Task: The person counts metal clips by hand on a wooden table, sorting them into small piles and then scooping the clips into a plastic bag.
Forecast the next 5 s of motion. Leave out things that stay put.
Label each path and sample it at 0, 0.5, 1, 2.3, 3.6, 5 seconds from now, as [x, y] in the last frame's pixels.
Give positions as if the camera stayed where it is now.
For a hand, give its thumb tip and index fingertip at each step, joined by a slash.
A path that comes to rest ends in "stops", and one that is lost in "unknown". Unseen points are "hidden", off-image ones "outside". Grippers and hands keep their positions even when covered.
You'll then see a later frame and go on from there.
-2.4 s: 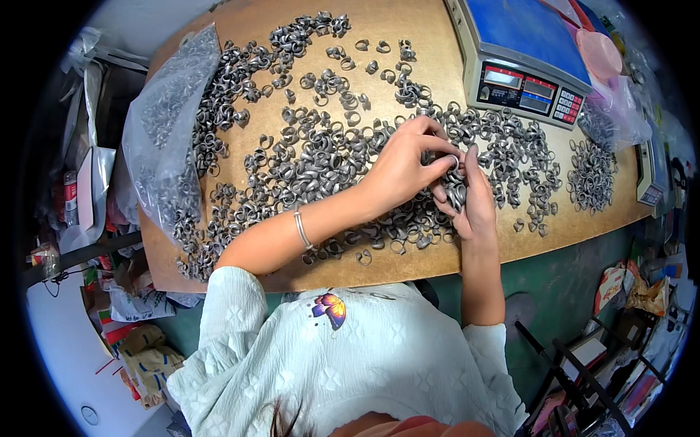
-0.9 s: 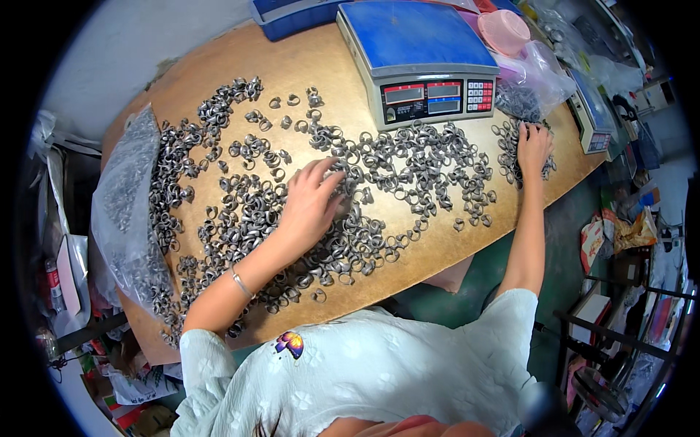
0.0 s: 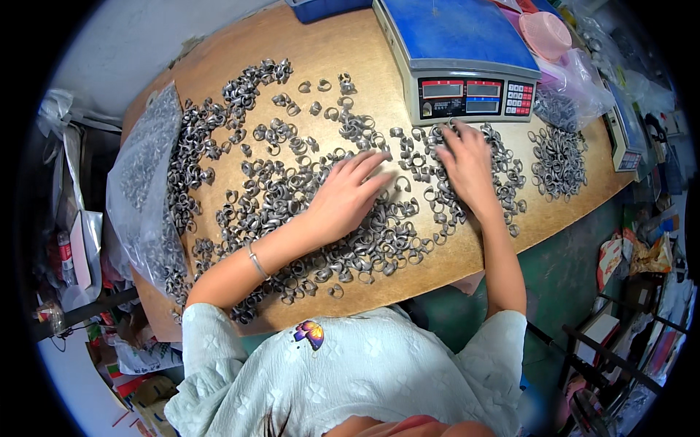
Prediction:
large pile of metal clips: [323, 219] [325, 218] [323, 221] [327, 226] [349, 215] [351, 203]
left hand: [370, 198]/[388, 177] [405, 197]/[417, 177] [383, 212]/[396, 192] [364, 222]/[379, 188] [408, 185]/[416, 172] [408, 261]/[435, 240]
right hand: [442, 152]/[445, 136] [442, 151]/[442, 145] [443, 149]/[450, 144] [452, 208]/[444, 182] [458, 226]/[435, 201] [481, 210]/[464, 192]

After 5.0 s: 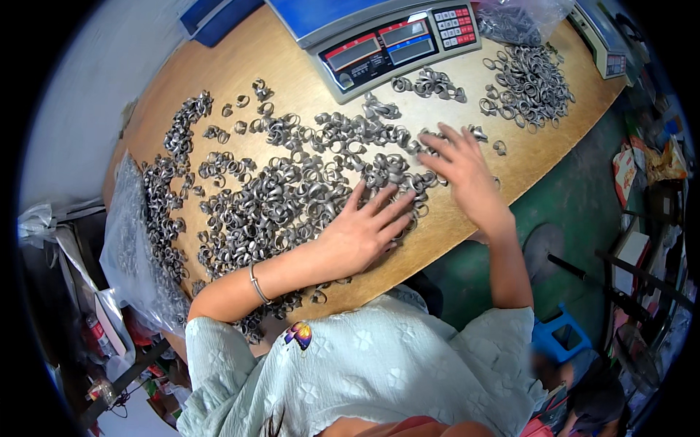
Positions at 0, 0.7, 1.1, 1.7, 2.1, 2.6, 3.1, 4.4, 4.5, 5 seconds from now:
large pile of metal clips: [301, 208] [291, 216] [278, 219] [276, 230] [262, 236] [266, 244] [278, 242] [283, 233] [282, 230] [288, 229]
left hand: [387, 246]/[408, 215] [351, 256]/[357, 227] [376, 257]/[388, 219] [334, 259]/[323, 222] [338, 279]/[350, 256] [297, 277]/[273, 246] [275, 272]/[246, 248] [309, 279]/[300, 251] [319, 284]/[314, 257] [261, 274]/[250, 251]
right hand: [453, 166]/[427, 153] [414, 182]/[379, 168] [406, 171]/[375, 153] [358, 197]/[326, 196] [352, 196]/[318, 199] [348, 239]/[319, 244] [400, 194]/[363, 187] [356, 215]/[329, 209] [330, 218]/[296, 214] [336, 205]/[302, 209]

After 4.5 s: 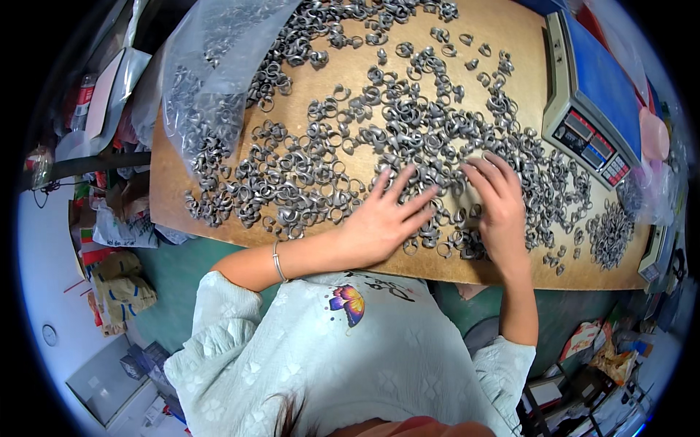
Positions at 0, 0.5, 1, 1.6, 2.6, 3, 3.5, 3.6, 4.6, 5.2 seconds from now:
large pile of metal clips: [427, 164] [435, 169] [443, 170] [445, 178] [441, 175] [439, 173] [434, 172] [433, 174] [412, 170] [396, 161]
left hand: [404, 232]/[428, 209] [356, 178]/[373, 149] [375, 180]/[390, 149] [379, 173]/[402, 149] [358, 153]/[369, 118] [345, 164]/[355, 127] [339, 193]/[350, 160] [337, 197]/[347, 166] [371, 219]/[381, 186] [276, 210]/[265, 182]
right hand: [480, 198]/[465, 169] [486, 192]/[462, 168] [474, 193]/[446, 170] [477, 164]/[451, 141] [447, 179]/[419, 164] [461, 175]/[433, 149] [423, 206]/[395, 187] [429, 206]/[400, 186] [413, 197]/[386, 175] [345, 178]/[308, 165]

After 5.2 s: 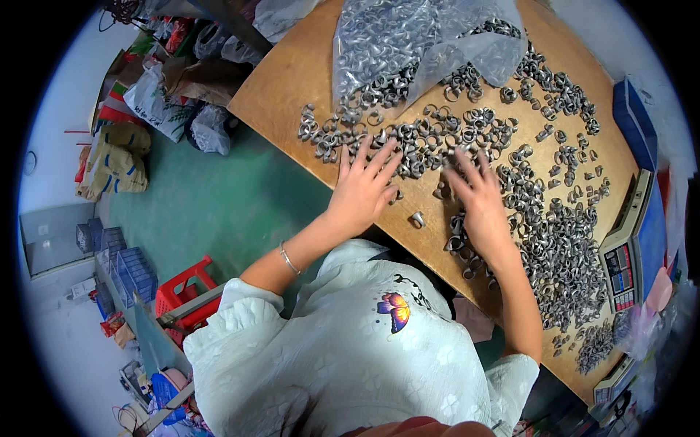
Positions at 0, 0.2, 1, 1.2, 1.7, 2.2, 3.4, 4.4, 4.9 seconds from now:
large pile of metal clips: [525, 213] [526, 207] [551, 247] [555, 251] [556, 259] [560, 258] [564, 257] [568, 257] [574, 265]
left hand: [388, 185]/[397, 154] [391, 187]/[399, 158] [448, 228]/[481, 205] [446, 203]/[477, 185] [481, 184]/[512, 180] [492, 197]/[527, 198] [541, 265]/[561, 267] [527, 280]/[550, 277] [548, 268]/[568, 276]
right hand: [473, 199]/[451, 168] [488, 230]/[466, 209] [465, 249]/[477, 220] [495, 265]/[511, 239] [495, 265]/[510, 246] [513, 269]/[524, 246] [541, 296]/[552, 280] [560, 313]/[572, 300] [528, 297]/[535, 287]

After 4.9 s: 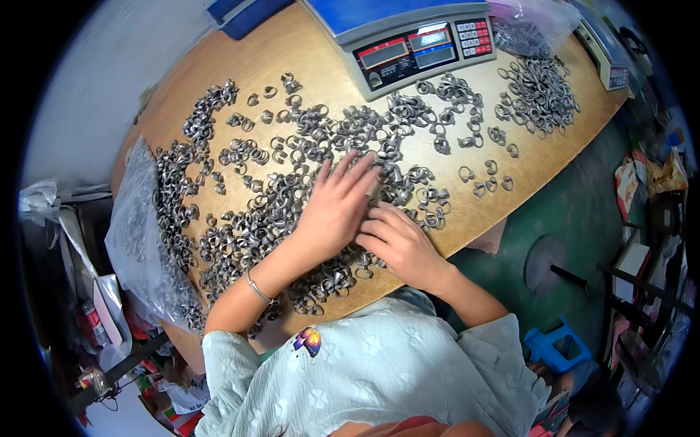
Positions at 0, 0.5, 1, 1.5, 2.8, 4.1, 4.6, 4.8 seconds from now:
large pile of metal clips: [317, 208] [325, 214] [324, 213] [324, 213] [324, 213] [291, 239] [241, 282] [238, 287]
left hand: [357, 202]/[376, 171] [373, 214]/[392, 180] [369, 205]/[390, 178] [367, 200]/[384, 166] [369, 188]/[382, 153] [265, 301]/[248, 288] [236, 335]/[205, 345] [246, 333]/[204, 331]
right hand: [374, 247]/[364, 236] [547, 149]/[537, 142] [536, 117]/[535, 107] [460, 155]/[467, 131] [504, 114]/[503, 98] [397, 206]/[387, 200] [266, 304]/[245, 293] [267, 326]/[223, 309]

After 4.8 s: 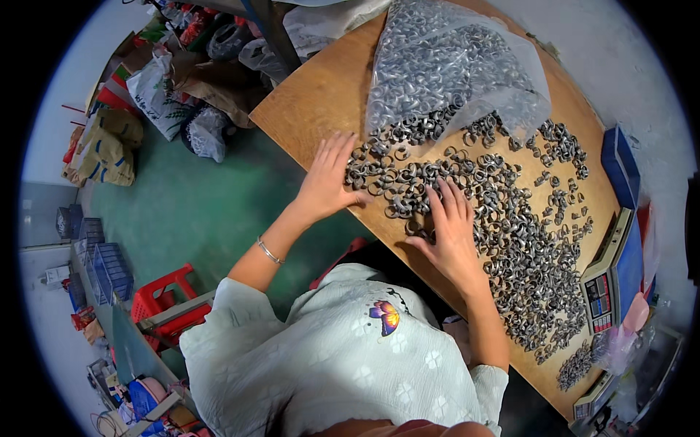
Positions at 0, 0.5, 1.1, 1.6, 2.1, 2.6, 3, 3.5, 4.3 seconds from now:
large pile of metal clips: [514, 240] [496, 232] [506, 242] [520, 246] stops
handful of metal clips: hidden [406, 188] [408, 186] [393, 183] [393, 185] [398, 185] [411, 168] [432, 158] [450, 85]
left hand: [371, 200]/[355, 135] [385, 209]/[394, 153] [372, 169]/[379, 149] [379, 213]/[400, 167] [382, 191]/[398, 170] [386, 192]/[396, 178] [412, 170]/[414, 160] [434, 129]/[437, 129] [439, 59]/[437, 57]
right hand: [412, 238]/[434, 186] [404, 227]/[433, 172] [445, 210]/[453, 193] [374, 216]/[406, 172] [394, 203]/[407, 180] [404, 201]/[414, 180] [424, 183]/[436, 174] [460, 148]/[445, 146] [502, 82]/[492, 79]

